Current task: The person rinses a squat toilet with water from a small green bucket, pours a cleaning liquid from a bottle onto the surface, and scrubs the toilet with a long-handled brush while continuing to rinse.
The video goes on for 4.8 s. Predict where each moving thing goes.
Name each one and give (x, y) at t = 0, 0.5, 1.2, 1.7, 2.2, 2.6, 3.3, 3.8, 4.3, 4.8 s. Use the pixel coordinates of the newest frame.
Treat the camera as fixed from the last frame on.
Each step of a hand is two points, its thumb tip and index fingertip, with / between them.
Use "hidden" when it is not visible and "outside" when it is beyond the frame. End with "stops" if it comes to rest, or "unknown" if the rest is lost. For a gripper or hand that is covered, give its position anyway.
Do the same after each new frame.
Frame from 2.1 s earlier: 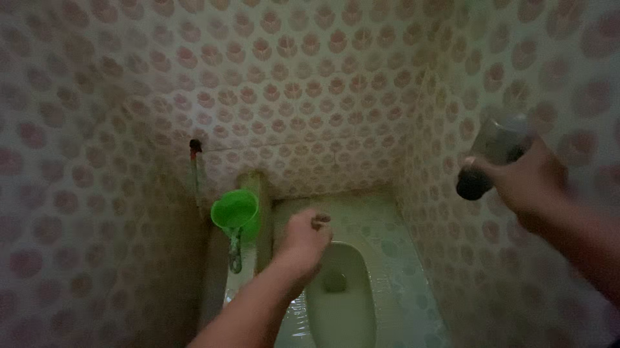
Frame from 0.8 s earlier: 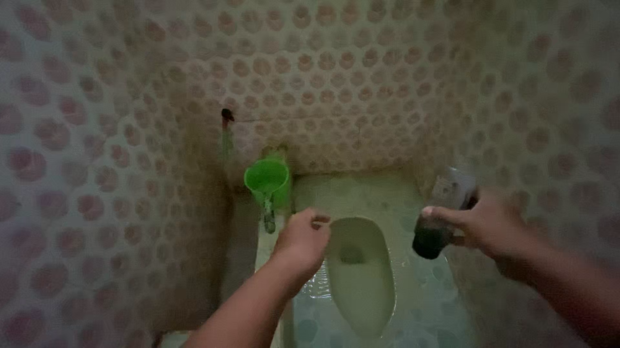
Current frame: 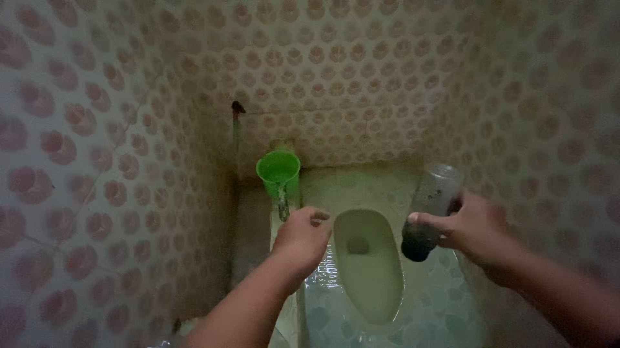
clear bottle with black cap: (431, 211) (459, 219) (485, 162) (492, 110) (482, 114) (480, 124) (416, 193) (303, 248) (207, 315) (197, 334)
left hand: (329, 225)/(323, 216) (324, 230)/(323, 223) (330, 217)/(322, 212) (341, 204)/(332, 198) (342, 207)/(335, 201) (345, 205)/(340, 198) (382, 237)/(355, 220) (342, 254)/(311, 234) (239, 318)/(209, 326) (219, 336)/outside
right hand: (411, 214)/(440, 204) (438, 226)/(475, 206) (465, 176)/(509, 173) (470, 129)/(500, 135) (457, 129)/(486, 129) (457, 138)/(476, 153) (415, 176)/(408, 212) (334, 231)/(328, 277) (312, 263)/(313, 281) (301, 260)/(304, 275)

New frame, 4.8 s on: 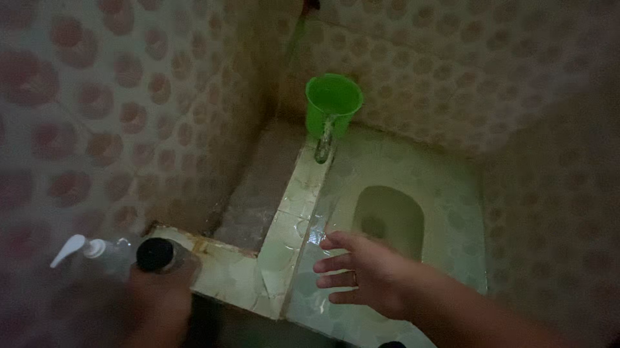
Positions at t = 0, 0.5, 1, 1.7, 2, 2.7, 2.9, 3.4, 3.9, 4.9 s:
clear bottle with black cap: (168, 261) (181, 246) (173, 301) stops
left hand: (194, 265)/(171, 273) (193, 260)/(176, 279) (232, 275)/(195, 289) (292, 254)/(301, 257) (344, 232)/(337, 268) outside outside outside outside outside
right hand: (331, 237)/(323, 252) (336, 237)/(327, 255) (349, 237)/(336, 256) (420, 260)/(412, 286) (470, 289)/(454, 328) outside outside outside outside outside

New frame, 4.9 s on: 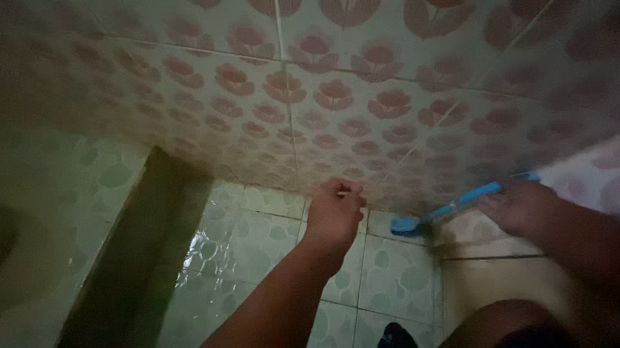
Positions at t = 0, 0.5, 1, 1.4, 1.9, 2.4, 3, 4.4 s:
blue long-handled scrub brush: (460, 204) (376, 244) outside hidden hidden hidden hidden outside
left hand: (356, 190)/(361, 194) (318, 225)/(321, 225) (141, 295)/(169, 307) outside outside outside outside outside
right hand: (474, 205)/(484, 201) (432, 210)/(427, 215) (187, 306)/(171, 303) outside outside outside outside outside

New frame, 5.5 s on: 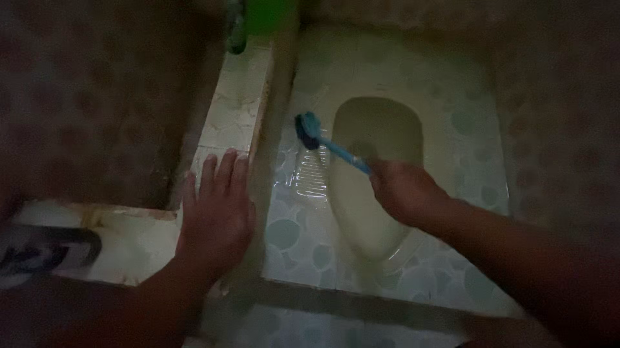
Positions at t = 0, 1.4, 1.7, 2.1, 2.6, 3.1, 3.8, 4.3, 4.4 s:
blue long-handled scrub brush: (337, 150) (314, 173) (316, 205) (322, 155) (315, 226) (336, 161) (355, 154) (350, 166) (347, 142)
left hand: (250, 203)/(241, 158) (248, 202)/(240, 161) (247, 206)/(239, 165) (252, 208)/(244, 166) (253, 208)/(243, 167) (259, 212)/(248, 169) (269, 190)/(253, 137) (266, 196)/(258, 130) (265, 193)/(260, 128)
right hand: (373, 178)/(369, 166) (347, 199)/(346, 191) (362, 257)/(357, 238) (353, 187)/(357, 187) (348, 294)/(343, 255) (366, 195)/(365, 182) (387, 182)/(384, 180) (389, 200)/(382, 187) (383, 173)/(383, 177)

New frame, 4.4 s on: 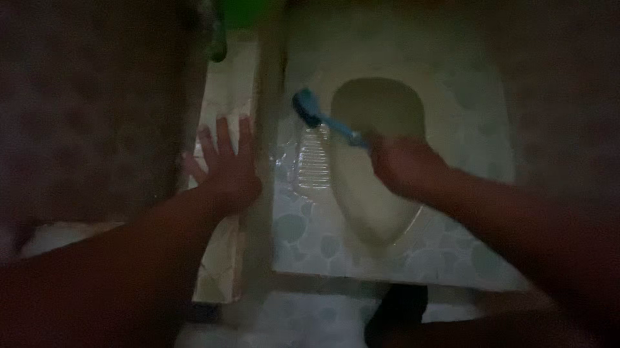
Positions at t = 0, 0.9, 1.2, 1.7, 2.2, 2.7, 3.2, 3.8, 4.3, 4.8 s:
blue long-handled scrub brush: (334, 124) (335, 139) (342, 188) (354, 121) (382, 70) (370, 72) (365, 80) (386, 73) (486, 99) (347, 84)
left hand: (254, 183)/(243, 117) (260, 183)/(251, 118) (255, 181)/(250, 115) (261, 180)/(250, 118) (256, 174)/(249, 113) (259, 173)/(251, 114) (260, 173)/(252, 114) (259, 175)/(253, 111) (262, 172)/(248, 114) (255, 174)/(246, 113)
right hand: (373, 154)/(376, 158) (373, 175)/(369, 152) (393, 246)/(379, 213) (399, 156)/(390, 143) (416, 94)/(414, 92) (408, 89)/(419, 112) (405, 106)/(413, 128) (414, 96)/(414, 100) (506, 126)/(506, 136) (390, 110)/(381, 104)

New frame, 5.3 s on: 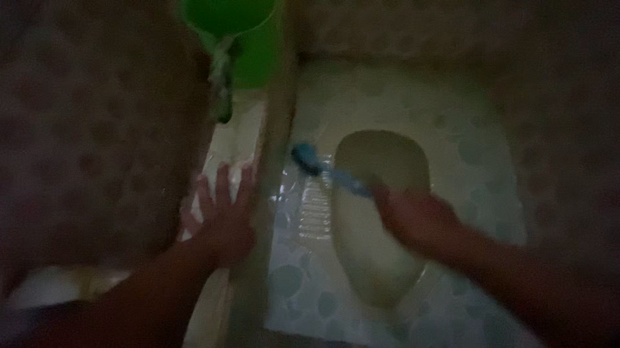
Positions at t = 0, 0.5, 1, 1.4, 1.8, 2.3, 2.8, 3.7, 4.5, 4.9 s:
blue long-handled scrub brush: (336, 175) (320, 215) (320, 201) (377, 121) (312, 143) (398, 122) (447, 116) (413, 109) (316, 166) (319, 125)
left hand: (251, 233)/(250, 168) (250, 241)/(245, 174) (257, 201)/(244, 160) (260, 203)/(249, 165) (260, 201)/(248, 162) (261, 203)/(250, 162) (264, 201)/(251, 165) (263, 202)/(250, 163) (266, 201)/(254, 160) (271, 198)/(259, 159)
right hand: (377, 197)/(386, 217) (373, 259)/(363, 236) (365, 238)/(357, 219) (402, 139)/(404, 142) (353, 177)/(350, 162) (422, 148)/(423, 151) (449, 140)/(449, 143) (433, 131)/(437, 139) (352, 195)/(345, 195) (358, 151)/(361, 151)

